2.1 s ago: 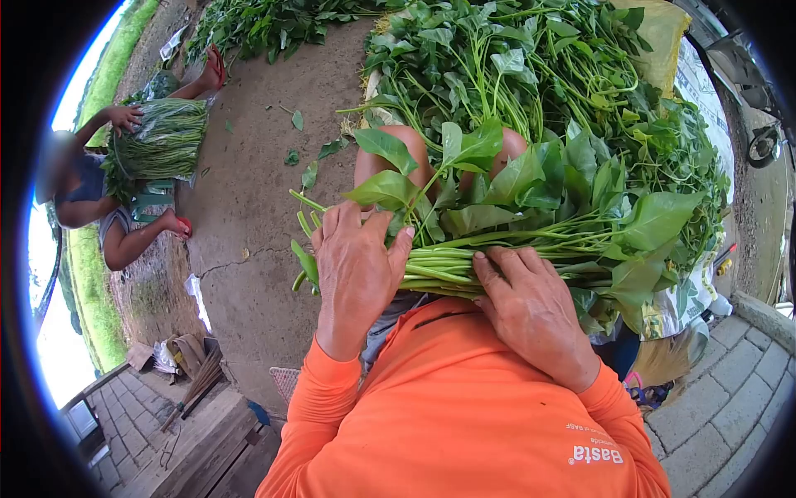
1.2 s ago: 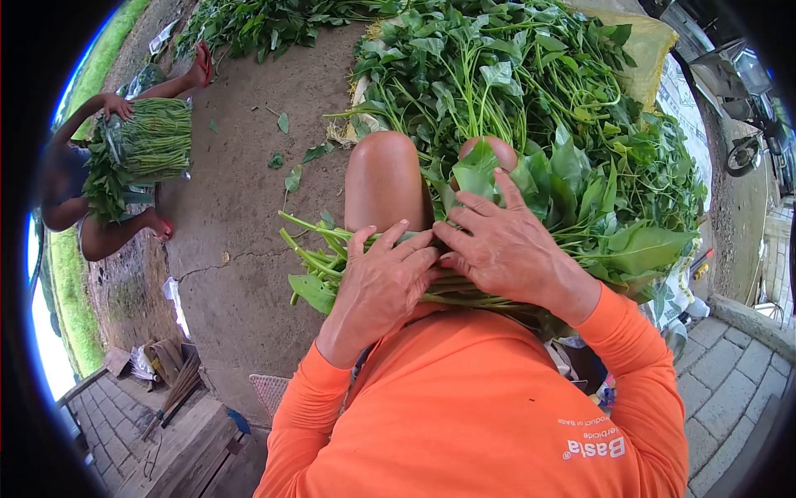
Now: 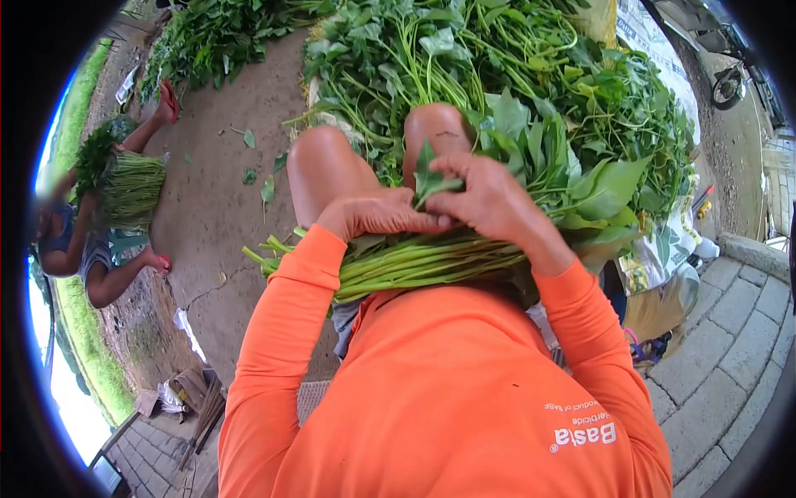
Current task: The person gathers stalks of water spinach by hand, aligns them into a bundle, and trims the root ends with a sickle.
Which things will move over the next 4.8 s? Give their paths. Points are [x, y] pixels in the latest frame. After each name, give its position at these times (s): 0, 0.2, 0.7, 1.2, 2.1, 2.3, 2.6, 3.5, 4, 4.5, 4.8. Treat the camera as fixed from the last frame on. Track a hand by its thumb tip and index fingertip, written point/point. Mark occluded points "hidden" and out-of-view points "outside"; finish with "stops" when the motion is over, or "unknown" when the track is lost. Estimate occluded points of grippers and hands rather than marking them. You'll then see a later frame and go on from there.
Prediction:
bundle of water spinach stalks: [460, 247] [461, 244] [449, 248] [491, 222] [413, 196] [419, 199] [408, 218] [398, 203] [401, 201] [414, 207] [422, 216]
left hand: [444, 225]/[446, 225] [448, 204]/[452, 215] [450, 210]/[448, 226] [442, 218]/[449, 225] [400, 170]/[412, 155] [406, 174]/[417, 157] [385, 187]/[420, 138] [390, 217]/[379, 164] [396, 220]/[385, 186] [381, 218]/[378, 195] [389, 252]/[390, 197]
right hand: [440, 191]/[445, 162] [483, 198]/[483, 151] [472, 281]/[470, 262] [457, 275]/[461, 269] [436, 247]/[416, 207] [436, 244]/[425, 216] [453, 288]/[434, 267] [418, 207]/[371, 128] [458, 213]/[396, 153] [530, 211]/[482, 132] [544, 197]/[524, 158]

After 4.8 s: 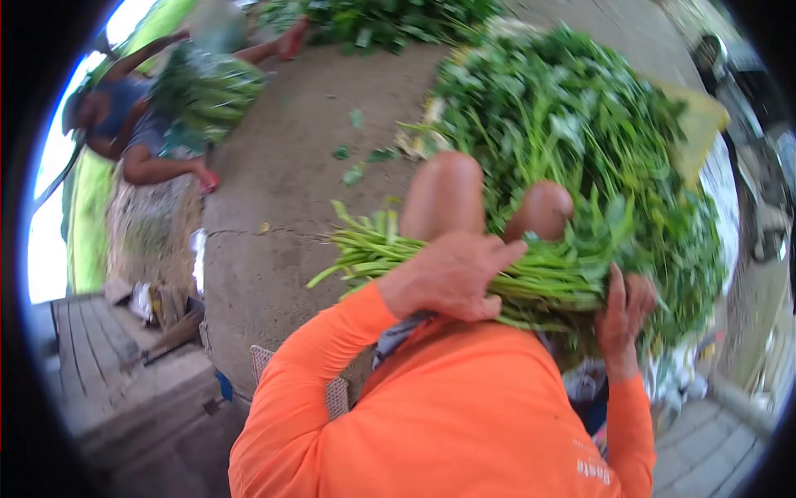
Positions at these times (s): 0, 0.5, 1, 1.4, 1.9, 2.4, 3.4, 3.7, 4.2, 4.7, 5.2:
bundle of water spinach stalks: [529, 276] [533, 299] [518, 290] [551, 280] [559, 281] [570, 277] [425, 326] [460, 311] [480, 291] [486, 289] [492, 294]
left hand: [498, 295]/[520, 252] [505, 321]/[529, 292] [402, 306]/[405, 271] [444, 233]/[447, 205] [483, 263]/[470, 230] [432, 136]/[420, 142] [515, 300]/[522, 268] [539, 310]/[538, 283] [533, 298]/[538, 272] [531, 304]/[543, 272] [535, 307]/[552, 271]
right hand: [610, 299]/[615, 266] [645, 292]/[663, 250] [455, 315]/[458, 275] [484, 267]/[490, 225] [522, 248]/[525, 192] [537, 247]/[534, 184] [492, 353]/[503, 296] [597, 304]/[606, 292] [664, 282]/[667, 268] [594, 304]/[590, 294] [585, 310]/[583, 316]

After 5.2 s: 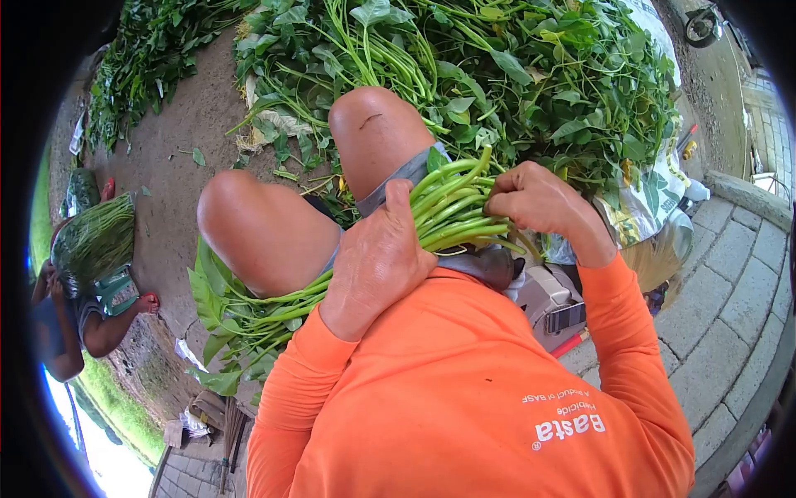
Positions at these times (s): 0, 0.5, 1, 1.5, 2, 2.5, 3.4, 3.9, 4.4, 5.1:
bundle of water spinach stalks: [348, 274] [363, 278] [349, 306] [278, 324] [268, 379] [321, 383] [408, 260] [413, 268] [397, 272] [346, 287]
curved sickle with wooden handle: hidden [519, 231] [519, 231] hidden hidden hidden [557, 259] [666, 236] [570, 236] [549, 168]
left hand: [417, 247]/[406, 196] [425, 246]/[415, 219] [432, 268]/[432, 205] [307, 257]/[317, 196] [339, 329]/[288, 151] [369, 316]/[346, 263] [482, 216]/[475, 183] [499, 230]/[501, 200] [481, 232]/[490, 190] [421, 202]/[428, 156]
right hand: [492, 208]/[499, 209] [538, 156]/[559, 86] [428, 185]/[421, 180] [377, 215]/[357, 98] [183, 148]/[211, 20] [246, 242]/[252, 134] [548, 221]/[542, 214] [599, 294]/[592, 261] [556, 278]/[558, 254] [524, 193]/[535, 189]

